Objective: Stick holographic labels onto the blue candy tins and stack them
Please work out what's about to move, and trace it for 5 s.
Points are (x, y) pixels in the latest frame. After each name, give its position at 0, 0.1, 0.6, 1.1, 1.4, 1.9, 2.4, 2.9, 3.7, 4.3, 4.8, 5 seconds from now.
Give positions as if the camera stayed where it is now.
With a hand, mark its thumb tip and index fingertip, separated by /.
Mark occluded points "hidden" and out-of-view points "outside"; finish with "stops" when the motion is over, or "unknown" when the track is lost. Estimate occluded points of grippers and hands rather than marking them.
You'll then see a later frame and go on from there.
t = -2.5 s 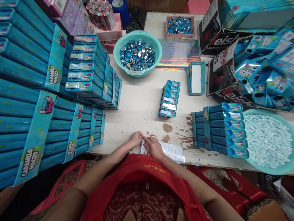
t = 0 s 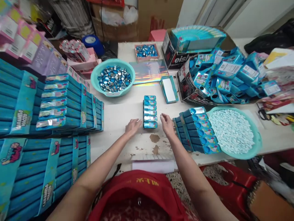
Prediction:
holographic label sheet: (153, 163) (153, 163) (152, 171) (141, 187) (140, 184) (162, 196) (177, 201) (174, 214) (152, 185) (144, 168) (139, 167) (138, 168)
left hand: (141, 122)/(140, 122) (143, 139)/(141, 140) (139, 157)/(138, 160) (117, 214)/(121, 214) (122, 172)/(118, 161) (142, 181)/(137, 164) (161, 198)/(156, 177) (163, 197)/(162, 198) (134, 175)/(132, 176) (142, 159)/(141, 151) (153, 157)/(153, 160) (153, 157)/(152, 160)
right hand: (161, 117)/(160, 115) (157, 141)/(160, 134) (166, 161)/(166, 162) (159, 174)/(165, 169) (159, 175)/(161, 176) (184, 184)/(187, 177) (200, 198)/(195, 183) (175, 199)/(174, 186) (168, 175)/(168, 173) (157, 160)/(156, 160) (158, 160)/(156, 155) (158, 165)/(154, 156)

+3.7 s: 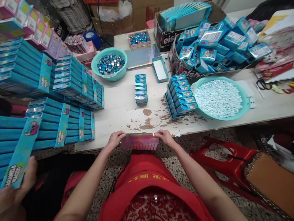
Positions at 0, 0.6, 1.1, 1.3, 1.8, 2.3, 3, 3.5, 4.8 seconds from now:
holographic label sheet: (140, 142) (135, 132) (132, 134) stops
holographic label strip: hidden hidden hidden hidden (143, 125) (142, 102) (137, 77) stops
left hand: (125, 134)/(125, 137) (132, 124)/(133, 120) (143, 125)/(144, 128) (144, 125)/(144, 129) (143, 125)/(145, 127) (144, 108)/(144, 111) (134, 80)/(134, 79) (136, 83)/(137, 86) (144, 117)/(146, 117)
right hand: (154, 134)/(155, 135) (146, 126)/(146, 127) (147, 126)/(146, 123) (148, 131)/(145, 125) (147, 129)/(147, 131) (147, 104)/(149, 107) (141, 79)/(142, 80) (144, 79)/(146, 78) (145, 115)/(148, 117)

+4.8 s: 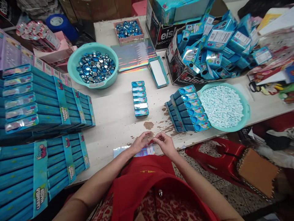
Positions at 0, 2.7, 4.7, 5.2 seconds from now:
single tray of blue candy tins: (140, 99) outside (16, 88) (16, 88)
stacked trays of blue candy tins: (188, 109) (188, 109) (178, 103) (178, 105)
left hand: (151, 139)/(152, 136) outside unknown
right hand: (154, 138)/(156, 140) outside (183, 126)/(175, 121) (145, 147)/(143, 143)

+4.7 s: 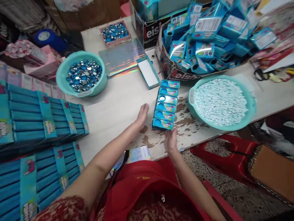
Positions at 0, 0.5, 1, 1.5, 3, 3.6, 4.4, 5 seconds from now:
holographic label sheet: (131, 157) (130, 157) (129, 157) (132, 164) (126, 162) (124, 160) (125, 170) (125, 170)
holographic label strip: hidden hidden hidden (146, 146) (162, 125) stops
holographic label strip: hidden hidden hidden hidden hidden (135, 155) (161, 115) (164, 115)
right hand: (175, 128)/(168, 123) (139, 153)/(137, 148) (139, 154)/(140, 154) (151, 145)/(151, 146) (136, 153)/(134, 150) (137, 154)/(138, 155) (169, 113)/(170, 115) (174, 116)/(185, 112)

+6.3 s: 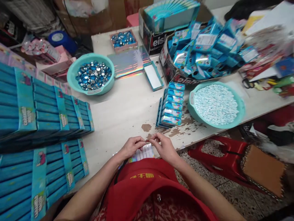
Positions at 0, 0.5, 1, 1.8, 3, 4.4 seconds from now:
holographic label sheet: (137, 154) (137, 154) (137, 154) (133, 154) (133, 154) (142, 150)
holographic label strip: (148, 142) (170, 103) (171, 104) (174, 106) stops
holographic label strip: hidden hidden hidden hidden (134, 152) (171, 98)
left hand: (146, 143)/(146, 145) (165, 101)/(166, 99) (168, 105)/(165, 99) (129, 150)/(130, 149) (130, 146)/(132, 147) (167, 98)/(164, 95)
right hand: (151, 139)/(151, 141) (176, 102)/(176, 103) (174, 102)/(181, 101) (135, 153)/(131, 150) (136, 150)/(136, 151) (176, 96)/(184, 94)

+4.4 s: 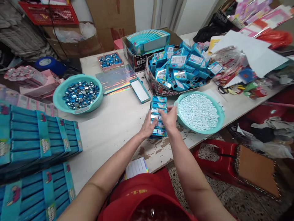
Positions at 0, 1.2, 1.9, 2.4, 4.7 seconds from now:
holographic label sheet: (132, 169) (125, 179) (127, 179) (124, 180) (124, 180)
left hand: (152, 112)/(150, 109) (120, 173)/(121, 170) (109, 190)/(115, 183) outside outside
right hand: (160, 109)/(167, 107) (126, 175)/(124, 170) (127, 174)/(125, 171) outside outside

